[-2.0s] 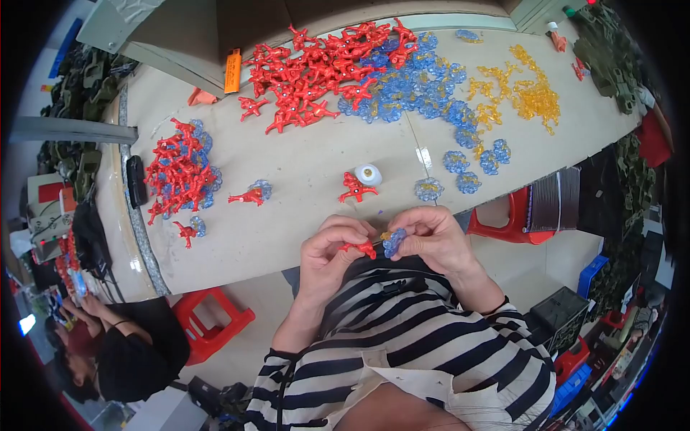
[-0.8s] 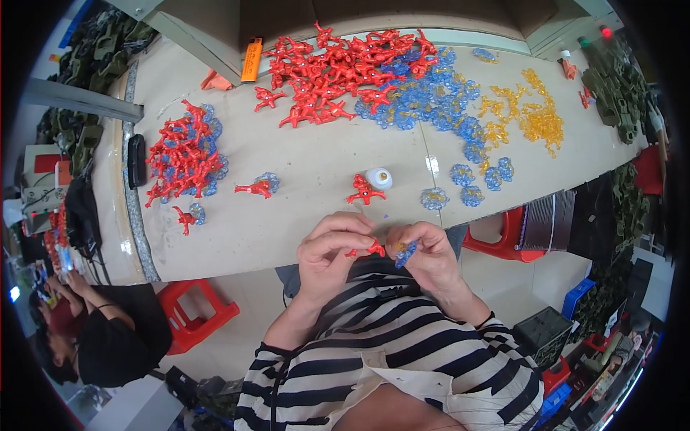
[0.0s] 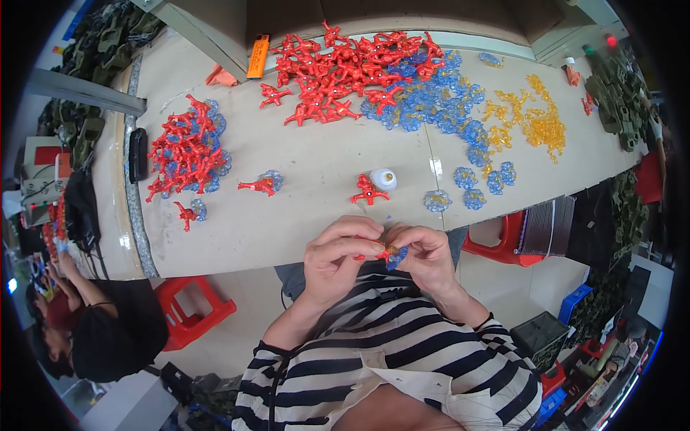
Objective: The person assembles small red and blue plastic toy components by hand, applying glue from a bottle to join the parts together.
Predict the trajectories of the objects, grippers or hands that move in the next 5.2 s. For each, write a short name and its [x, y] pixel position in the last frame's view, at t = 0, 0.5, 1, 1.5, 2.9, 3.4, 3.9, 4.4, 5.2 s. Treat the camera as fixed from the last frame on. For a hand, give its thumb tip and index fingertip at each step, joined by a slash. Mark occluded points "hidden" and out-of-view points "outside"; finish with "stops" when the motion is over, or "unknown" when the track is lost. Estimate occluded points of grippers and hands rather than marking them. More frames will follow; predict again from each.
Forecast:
white glue bottle with yellow nozzle: [384, 180] [384, 180] [384, 180] [384, 180] [431, 243] [428, 241] [434, 242] [374, 178] [371, 176]
red plastic toy figure: [377, 255] [372, 257] [374, 255] [364, 254] [288, 189] stops
blue toy base with yellow peg: [396, 258] [383, 272] [384, 273] [378, 271] [293, 180] stops
red plastic toy figure: [368, 191] [368, 191] [368, 191] [368, 191] [354, 230] [358, 231] [361, 233] [341, 236] [361, 240]
left hand: [375, 251]/[379, 249] [375, 266]/[371, 258] [376, 261]/[379, 262] [367, 259]/[373, 258] [349, 234]/[353, 210] [351, 234]/[355, 214] [353, 236]/[359, 216] [341, 244]/[339, 217] [360, 246]/[359, 223]
right hand: [391, 264]/[392, 248] [385, 273]/[390, 257] [384, 273]/[390, 259] [379, 271]/[383, 255] [409, 252]/[424, 221] [409, 251]/[420, 221] [414, 252]/[424, 222] [370, 191]/[370, 165] [416, 158]/[421, 136]

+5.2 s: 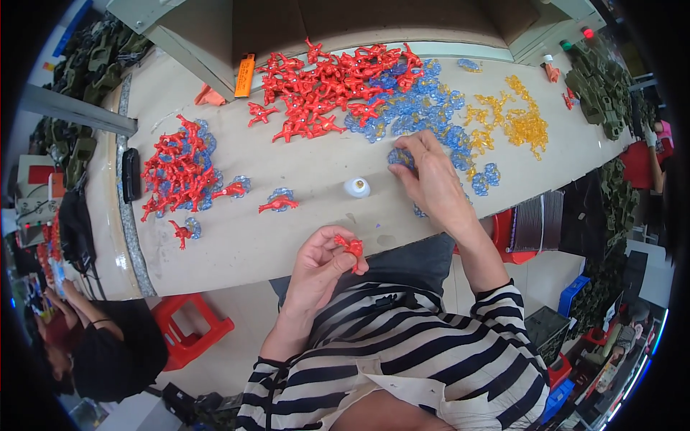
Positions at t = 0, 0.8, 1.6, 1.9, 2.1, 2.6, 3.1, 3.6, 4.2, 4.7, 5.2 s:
white glue bottle with yellow nozzle: [357, 187] [357, 187] [357, 187] [357, 187] [357, 187] [357, 187] [357, 187] [357, 187] [357, 187] [382, 201] [404, 213]
red plastic toy figure: [278, 204] [278, 204] [278, 204] [278, 204] [278, 204] [278, 204] [278, 204] [278, 204] [247, 198] [241, 186] [241, 186]
red plastic toy figure: [351, 249] [353, 246] [362, 256] [365, 256] [366, 258] [359, 260] [364, 265] [363, 262] [284, 199] [257, 195] [257, 195]
blue toy base with yellow peg: [401, 158] [384, 225] [392, 255] [384, 258] [381, 261] [378, 277] [383, 282] [384, 275] [316, 229] [265, 193] [265, 193]
red plastic toy figure: hidden hidden hidden hidden hidden hidden hidden hidden hidden [329, 126] [344, 140]
left hand: [351, 255]/[349, 233] [349, 254]/[351, 233] [365, 262]/[357, 255] [367, 262]/[361, 255] [365, 262]/[361, 253] [363, 266]/[358, 268] [363, 267]/[367, 271] [360, 265]/[371, 265] [282, 210]/[278, 189] [323, 133]/[307, 102] [335, 228]/[327, 189]
right hand: [400, 166]/[404, 145] [393, 243]/[384, 212] [396, 253]/[394, 240] [385, 258]/[384, 244] [382, 262]/[383, 248] [376, 277]/[381, 263] [377, 283]/[383, 267] [379, 273]/[381, 262] [357, 205]/[367, 170] [374, 208]/[383, 189] [387, 221]/[396, 195]

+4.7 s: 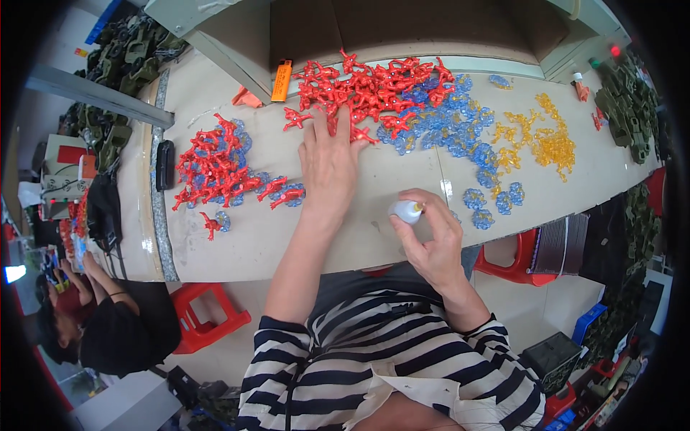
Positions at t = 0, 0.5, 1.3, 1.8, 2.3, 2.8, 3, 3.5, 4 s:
white glue bottle with yellow nozzle: [406, 211] [427, 225] [432, 258] [427, 266] [429, 265] [439, 254] [435, 208] [417, 185] [417, 185]
red plastic toy figure: hidden [357, 222] [356, 241] [360, 247] [364, 248] [369, 250] [369, 251] [375, 253] [391, 256]
blue toy base with yellow peg: [446, 219] [446, 219] [446, 219] [446, 219] [446, 219] [446, 219] [446, 218] [445, 218] [416, 252]
red plastic toy figure: [361, 135] [374, 149] stops
left hand: [355, 141]/[341, 110] [360, 233]/[355, 196] [353, 245]/[355, 226] [350, 247]/[364, 223] [354, 246]/[369, 223] [358, 250]/[375, 226] [363, 256]/[373, 228] [368, 258]/[378, 236] [383, 259]/[396, 241]
right hand: [398, 217]/[408, 200] [410, 231]/[420, 206] [417, 264]/[431, 238] [411, 274]/[421, 246] [412, 272]/[421, 245] [420, 265]/[429, 237] [426, 220]/[434, 194] [454, 229]/[457, 206] [419, 272]/[414, 237]

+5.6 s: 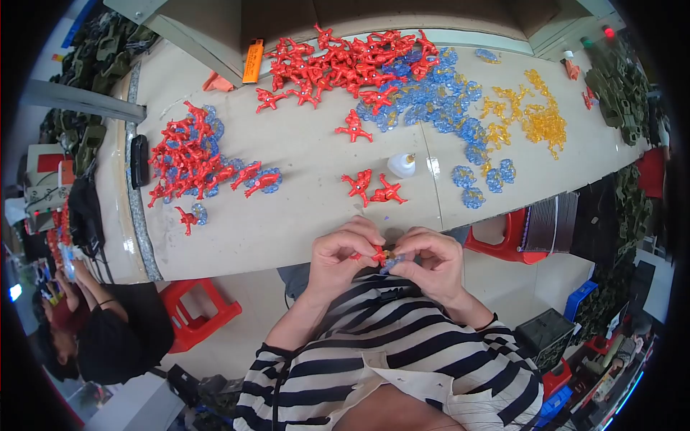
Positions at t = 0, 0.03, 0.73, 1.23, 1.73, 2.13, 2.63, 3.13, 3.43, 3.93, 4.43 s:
white glue bottle with yellow nozzle: [401, 165] [401, 165] [401, 165] [401, 165] [401, 165] [402, 164] [440, 210] [422, 250] [426, 248] [425, 250] [422, 194]
red plastic toy figure: [373, 254] [372, 252] [371, 260] [368, 263] [340, 260] [312, 234] [282, 204] stops
blue toy base with yellow peg: [390, 263] [390, 262] [384, 280] [383, 286] [363, 259] [288, 196] stops
red plastic toy figure: [359, 184] [359, 184] [359, 184] [359, 184] [359, 184] [359, 184] [365, 213] [353, 235] [357, 234] [360, 234] [354, 237]
left hand: [379, 257]/[376, 255] [379, 257]/[375, 255] [376, 267]/[364, 268] [373, 274]/[369, 275] [343, 265]/[346, 262] [300, 214]/[296, 193] [370, 223]/[361, 203] [351, 239]/[351, 220] [354, 239]/[354, 219] [357, 240]/[356, 219] [354, 246]/[351, 220]
right hand: [391, 265]/[395, 249] [390, 266]/[394, 249] [382, 282]/[386, 264] [382, 285]/[386, 270] [384, 269]/[391, 245] [396, 178]/[408, 151] [425, 216]/[441, 189] [404, 258]/[415, 228] [409, 254]/[417, 226] [408, 256]/[415, 230] [409, 202]/[414, 173]

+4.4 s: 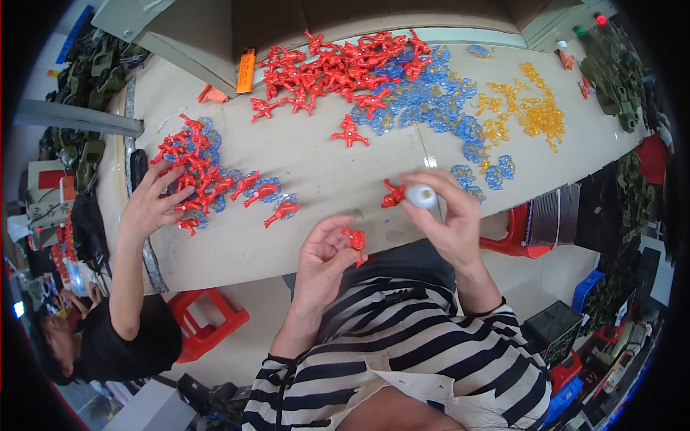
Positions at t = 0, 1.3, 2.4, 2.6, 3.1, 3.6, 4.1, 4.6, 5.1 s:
white glue bottle with yellow nozzle: [422, 196] [370, 171] [370, 171] [370, 171] [370, 171] [370, 171] [370, 171] [370, 171] [409, 169]
red plastic toy figure: [356, 242] [364, 240] [373, 254] [375, 253] [373, 259] [367, 256] [368, 258] [355, 251] [316, 207]
blue toy base with yellow peg: hidden [420, 177] [397, 250] [395, 254] [391, 264] [380, 275] [383, 276] [374, 264] [320, 200]
left hand: [356, 251]/[352, 225] [361, 248]/[366, 224] [374, 260]/[369, 248] [374, 258]/[370, 248] [374, 263]/[372, 258] [368, 262]/[364, 266] [363, 260]/[371, 267] [347, 259]/[357, 258] [380, 227]/[384, 202]
right hand: [409, 205]/[413, 176] [425, 182]/[422, 163] [401, 249]/[394, 235] [397, 252]/[387, 240] [391, 263]/[387, 248] [386, 275]/[387, 262] [390, 270]/[386, 261] [385, 266]/[379, 252] [409, 175]/[416, 152]

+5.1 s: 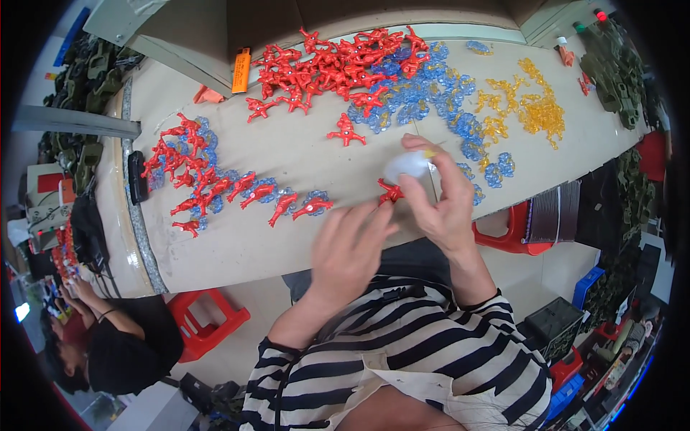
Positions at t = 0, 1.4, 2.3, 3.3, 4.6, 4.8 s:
white glue bottle with yellow nozzle: [408, 167] [437, 253] [383, 182] stops
red plastic toy figure: [390, 193] [353, 239] [349, 238] [361, 251] [371, 257] [373, 257]
blue toy base with yellow peg: [465, 171] [465, 171] [465, 171] [406, 225] [392, 263] [396, 260]
left hand: [379, 226]/[382, 201] [363, 248]/[358, 227] [354, 244]/[353, 223] [348, 254]/[353, 230] [366, 264]/[357, 254] [368, 263]/[363, 259]
right hand: [407, 173]/[414, 150] [419, 260]/[426, 230] [380, 194]/[379, 169] [405, 235]/[403, 206] [393, 262]/[392, 252] [396, 259]/[395, 248]

